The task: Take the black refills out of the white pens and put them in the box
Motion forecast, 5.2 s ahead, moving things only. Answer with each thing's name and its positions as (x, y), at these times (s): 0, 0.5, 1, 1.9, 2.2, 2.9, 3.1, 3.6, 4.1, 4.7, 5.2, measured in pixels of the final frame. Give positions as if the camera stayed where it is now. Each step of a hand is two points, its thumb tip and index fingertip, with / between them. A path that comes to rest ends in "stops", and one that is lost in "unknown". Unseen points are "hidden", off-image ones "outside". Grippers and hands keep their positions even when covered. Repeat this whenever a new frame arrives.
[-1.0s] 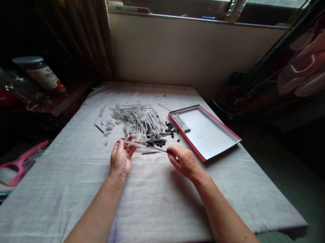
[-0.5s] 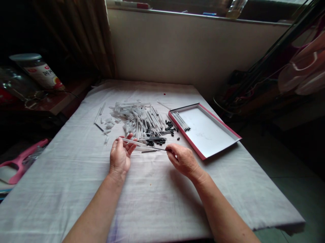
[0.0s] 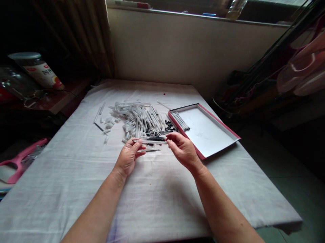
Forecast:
translucent white pen barrel: (149, 142) (157, 150) (149, 143) (156, 149) (156, 149) (158, 152) stops
left hand: (144, 141)/(140, 142) (156, 155)/(156, 153) (151, 148)/(151, 144) (155, 155)/(155, 150) (153, 155)/(156, 150) (154, 156)/(159, 153) (153, 156)/(158, 153) stops
right hand: (166, 141)/(164, 139) (171, 123)/(157, 129) (161, 144)/(159, 142) (167, 145)/(166, 143) (168, 147)/(166, 144) (167, 146)/(173, 158) (168, 147)/(165, 148) (169, 146)/(168, 150) (169, 148)/(167, 150) (168, 149)/(168, 153) (170, 148)/(168, 149)

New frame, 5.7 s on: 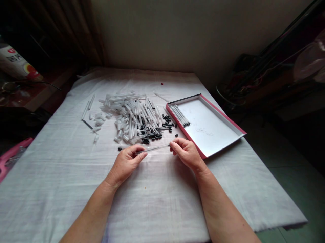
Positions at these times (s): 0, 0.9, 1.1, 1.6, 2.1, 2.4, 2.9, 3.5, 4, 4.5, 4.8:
translucent white pen barrel: (154, 148) (161, 145) (162, 146) (163, 145) (152, 153) (151, 151) (153, 154) (162, 137) (186, 108) (182, 112) (182, 117)
translucent pen cap: hidden hidden hidden (121, 138) (132, 141) (132, 143) (145, 149) (153, 129) (180, 105) (178, 107) hidden
left hand: (147, 153)/(146, 154) (129, 141)/(131, 139) (121, 141)/(126, 136) (123, 139)/(124, 134) (132, 140)/(128, 138) (137, 142)/(132, 141) (149, 148)/(143, 149) (140, 141)/(140, 137) (141, 144)/(141, 140) (141, 143)/(141, 141) (135, 139)/(136, 139)
right hand: (170, 142)/(172, 149) (165, 148)/(161, 147) (166, 147)/(162, 145) (166, 148)/(161, 143) (161, 154)/(155, 154) (161, 153)/(155, 153) (159, 155)/(154, 157) (170, 137)/(166, 136) (187, 113)/(185, 114) (184, 113)/(182, 113) (180, 113)/(178, 111)

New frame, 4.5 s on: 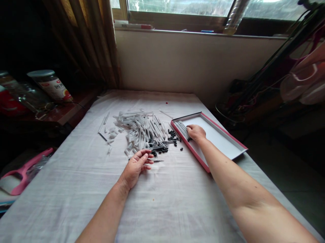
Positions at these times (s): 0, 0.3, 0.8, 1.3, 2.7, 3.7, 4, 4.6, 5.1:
translucent white pen barrel: (148, 150) (146, 150) (146, 150) (148, 150) (154, 154) (156, 155) (151, 152) (157, 157) (159, 156)
black pen refill: hidden hidden hidden (168, 136) (182, 146) (161, 152) hidden hidden hidden
small black end plug: hidden hidden hidden hidden (183, 149) (183, 149) (183, 149) (170, 153) (172, 154)
left hand: (151, 154)/(150, 152) (145, 151)/(146, 150) (145, 151)/(145, 150) (146, 152)/(147, 151) (150, 158)/(152, 154) (152, 160)/(154, 155) (148, 157)/(150, 152) (152, 161)/(155, 156) (153, 161)/(157, 157)
right hand: (188, 128)/(186, 128) (184, 128)/(182, 126) (163, 139)/(165, 139) (171, 137)/(171, 137) (200, 140)/(197, 141) (171, 151)/(168, 146) (185, 151)/(182, 145) (171, 152)/(171, 154) (170, 152)/(169, 153)

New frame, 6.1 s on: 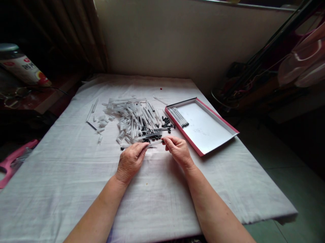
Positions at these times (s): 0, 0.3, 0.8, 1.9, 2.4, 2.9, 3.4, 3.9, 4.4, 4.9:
translucent white pen barrel: (151, 144) (151, 145) (151, 145) (152, 145) (151, 146) (153, 144) (153, 146) (157, 142) stops
translucent pen cap: hidden hidden hidden hidden hidden hidden hidden hidden (118, 133) (125, 134)
left hand: (146, 149)/(149, 144) (146, 149)/(149, 144) (146, 150)/(150, 145) (146, 150)/(150, 146) (146, 150)/(150, 146) (144, 147)/(144, 153) (147, 150)/(146, 150) (119, 135)/(118, 135) (120, 132)/(119, 134) (131, 136)/(128, 130)
right hand: (162, 139)/(160, 141) (162, 142)/(161, 144) (162, 143)/(161, 144) (163, 143)/(162, 143) (163, 144)/(163, 145) (166, 138)/(167, 141) (160, 146)/(158, 137) stops

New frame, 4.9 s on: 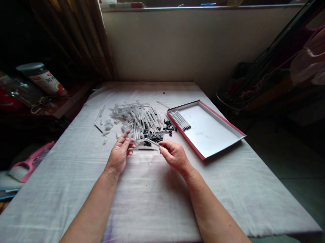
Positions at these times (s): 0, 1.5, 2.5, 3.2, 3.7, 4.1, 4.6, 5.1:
translucent white pen barrel: (157, 144) (151, 150) (183, 114) (183, 117) stops
translucent pen cap: (127, 136) (143, 149) (177, 108) (178, 112) stops
left hand: (132, 138)/(130, 133) (146, 149)/(146, 150) (140, 143)/(142, 142) (141, 144)/(142, 143) (137, 143)/(139, 143) (131, 139)/(133, 142) (137, 143)/(137, 144) (140, 148)/(141, 141)
right hand: (160, 148)/(156, 147) (156, 154)/(154, 155) (185, 119)/(185, 119) (184, 117)/(183, 117) (188, 116)/(185, 116) (158, 126)/(158, 125) (163, 124)/(164, 125) (150, 143)/(151, 143)

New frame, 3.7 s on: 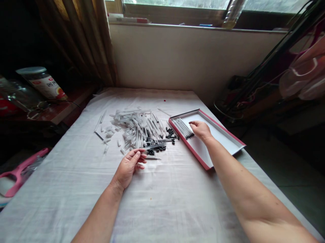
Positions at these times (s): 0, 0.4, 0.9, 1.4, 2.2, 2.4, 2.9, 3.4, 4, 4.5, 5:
translucent white pen barrel: (146, 148) (142, 149) (144, 150) (147, 154) (147, 150) (148, 151) (149, 153) stops
black pen refill: hidden hidden (165, 128) (164, 130) (163, 133) (174, 139) (172, 141) (172, 142) (154, 150) hidden hidden
left hand: (143, 153)/(143, 152) (136, 148)/(136, 151) (142, 153)/(142, 153) (144, 158)/(145, 150) (143, 157)/(145, 150) (143, 157)/(146, 151) (144, 158)/(147, 152) (146, 158)/(149, 152) stops
right hand: (190, 125)/(187, 124) (162, 134)/(161, 133) (167, 133)/(167, 134) (155, 153)/(156, 152) (171, 134)/(169, 133) (188, 131)/(186, 132) (186, 133)/(185, 134) (185, 133)/(185, 134) (160, 146)/(157, 146) (165, 150)/(163, 148) (163, 146)/(160, 144)

